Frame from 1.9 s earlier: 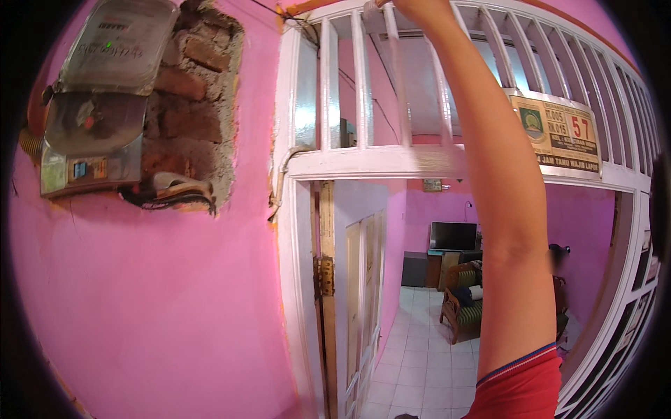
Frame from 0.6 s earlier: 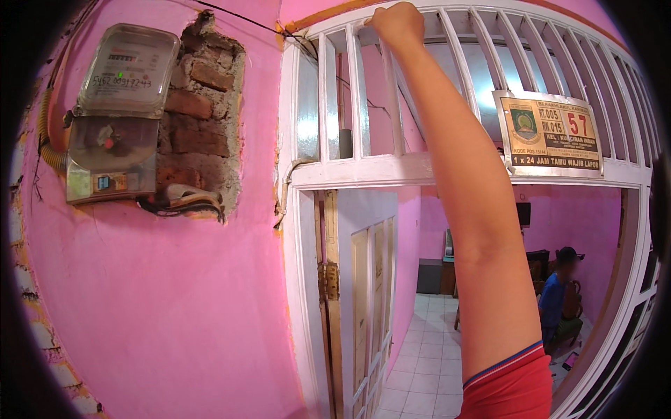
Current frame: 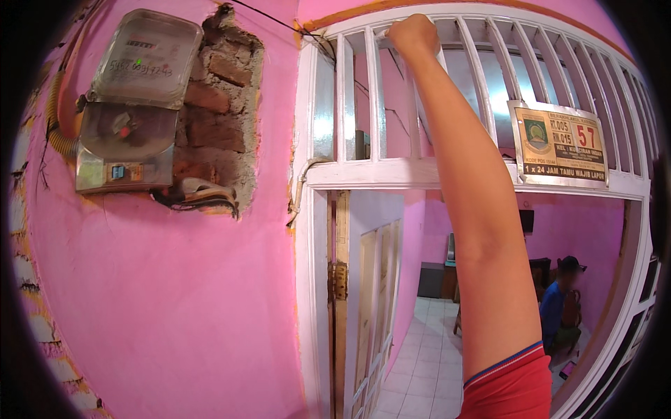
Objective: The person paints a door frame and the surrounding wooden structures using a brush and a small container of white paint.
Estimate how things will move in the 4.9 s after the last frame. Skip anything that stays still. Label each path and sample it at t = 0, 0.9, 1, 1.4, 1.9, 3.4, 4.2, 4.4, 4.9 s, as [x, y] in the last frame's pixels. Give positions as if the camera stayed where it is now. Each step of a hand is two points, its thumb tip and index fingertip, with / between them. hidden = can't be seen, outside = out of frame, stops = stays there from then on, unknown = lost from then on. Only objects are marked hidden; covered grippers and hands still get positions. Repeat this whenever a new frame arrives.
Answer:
wooden-handled paintbrush: [387, 32] [390, 25] [390, 31] [393, 24] [406, 13] [430, 36] [426, 21] [439, 2] [462, 39]
right hand: [396, 27]/[405, 30] [391, 19]/[395, 17] [393, 25]/[397, 24] [395, 14]/[399, 14] outside [432, 27]/[438, 27] [425, 13]/[430, 10] outside [463, 32]/[463, 31]

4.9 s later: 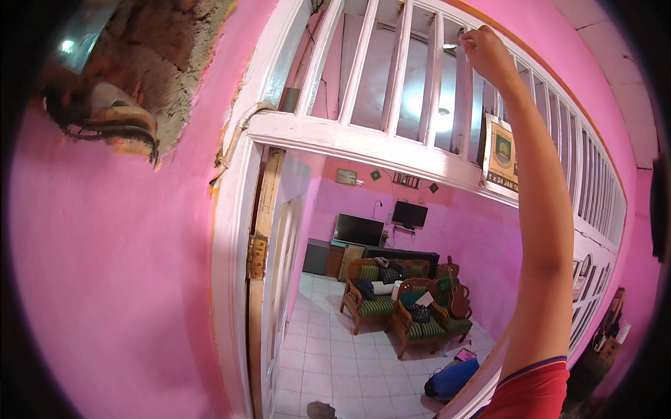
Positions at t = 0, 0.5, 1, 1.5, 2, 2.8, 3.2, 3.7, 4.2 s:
wooden-handled paintbrush: [459, 45] [462, 36] [455, 41] [452, 40] [448, 14] [416, 23] [417, 20] [421, 20] [428, 18]
right hand: [466, 41]/[464, 40] [464, 39]/[464, 37] [459, 38]/[461, 38] [457, 36]/[460, 36] [464, 10]/[462, 16] [422, 18]/[426, 21] [421, 18]/[425, 20] [430, 17]/[429, 16] [438, 17]/[440, 18]

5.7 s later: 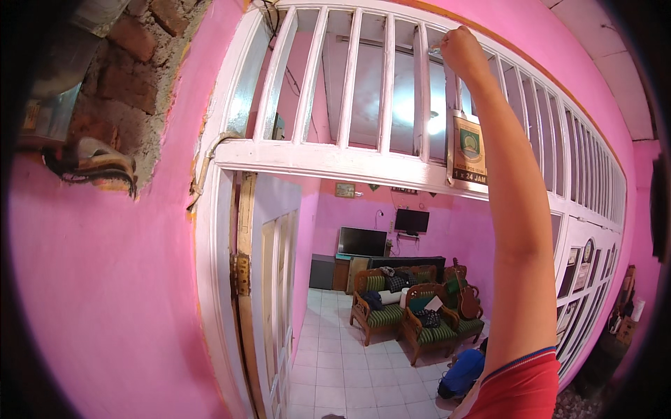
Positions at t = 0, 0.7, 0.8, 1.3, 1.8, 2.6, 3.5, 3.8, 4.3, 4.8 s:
wooden-handled paintbrush: [439, 46] [445, 36] [450, 37] [350, 264] [308, 394] [306, 411] [304, 403] [325, 319] [389, 217] [384, 221]
right hand: [446, 41]/[449, 41] [454, 29]/[457, 31] [463, 32]/[465, 37] [392, 281]/[391, 272] [326, 394]/[320, 394] [318, 412]/[312, 414] [314, 407]/[306, 405] [339, 328]/[341, 320] [398, 235]/[402, 225] [398, 239]/[401, 227]

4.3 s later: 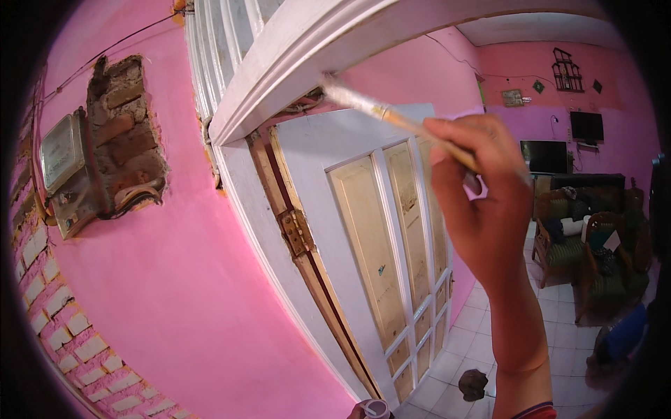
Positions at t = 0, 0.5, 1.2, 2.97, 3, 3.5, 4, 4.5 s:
wooden-handled paintbrush: [398, 120] [387, 131] [423, 366] [453, 405] [456, 404] [482, 396] [483, 312] [413, 120]
small paint can: [375, 411] [374, 409] [383, 373] [436, 404] [438, 403] [445, 381] [421, 375] [402, 377]
left hand: [386, 418]/[375, 403] [383, 417]/[371, 398] [391, 387]/[384, 356] [436, 418]/[441, 390] [438, 418]/[444, 389] [445, 398]/[452, 370] [423, 391]/[427, 364] [407, 391]/[409, 367]
right hand: [445, 154]/[437, 130] [441, 163]/[434, 135] [445, 374]/[445, 367] [460, 405]/[463, 405] [465, 405]/[467, 405] [507, 399]/[501, 399] [494, 331]/[486, 320] [426, 168]/[439, 142]

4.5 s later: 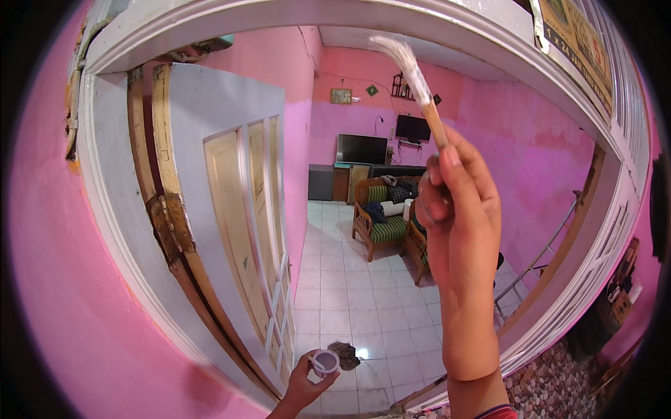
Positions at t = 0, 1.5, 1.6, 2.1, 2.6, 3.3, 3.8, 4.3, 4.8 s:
wooden-handled paintbrush: [428, 107] [502, 128] [473, 115] [475, 108] [497, 117] [539, 131] [525, 121] [605, 178] [553, 138]
small paint can: [324, 365] [329, 368] [329, 368] [335, 370] [341, 371] [348, 372] [352, 373] stops
right hand: [451, 149]/[433, 129] [501, 176]/[498, 154] [473, 170]/[477, 145] [480, 162]/[480, 137] [503, 190]/[500, 150] [544, 195]/[538, 163] [538, 192]/[534, 152] [598, 212]/[596, 196] [554, 190]/[553, 166]

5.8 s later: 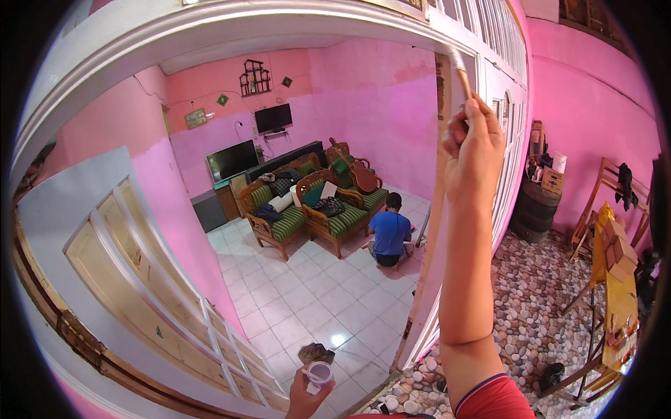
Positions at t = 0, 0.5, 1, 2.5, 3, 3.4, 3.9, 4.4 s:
wooden-handled paintbrush: [462, 75] [375, 282] [355, 354] [399, 338] [418, 293] [450, 181] [444, 66] [395, 71]
small paint can: [319, 375] [326, 357] [340, 361] [361, 347] [376, 300] [385, 225] [356, 282] [348, 326]
left hand: [333, 384]/[315, 366] [339, 366]/[321, 345] [352, 373]/[335, 347] [371, 357]/[355, 334] [391, 314]/[372, 286] [406, 239]/[379, 210] [375, 297]/[353, 269] [365, 337]/[346, 318]
right hand: [473, 101]/[464, 93] [400, 297]/[399, 283] [378, 359]/[373, 350] [424, 337]/[417, 335] [441, 300]/[432, 295] [477, 199]/[460, 192] [476, 97]/[463, 87] [436, 111]/[418, 104]

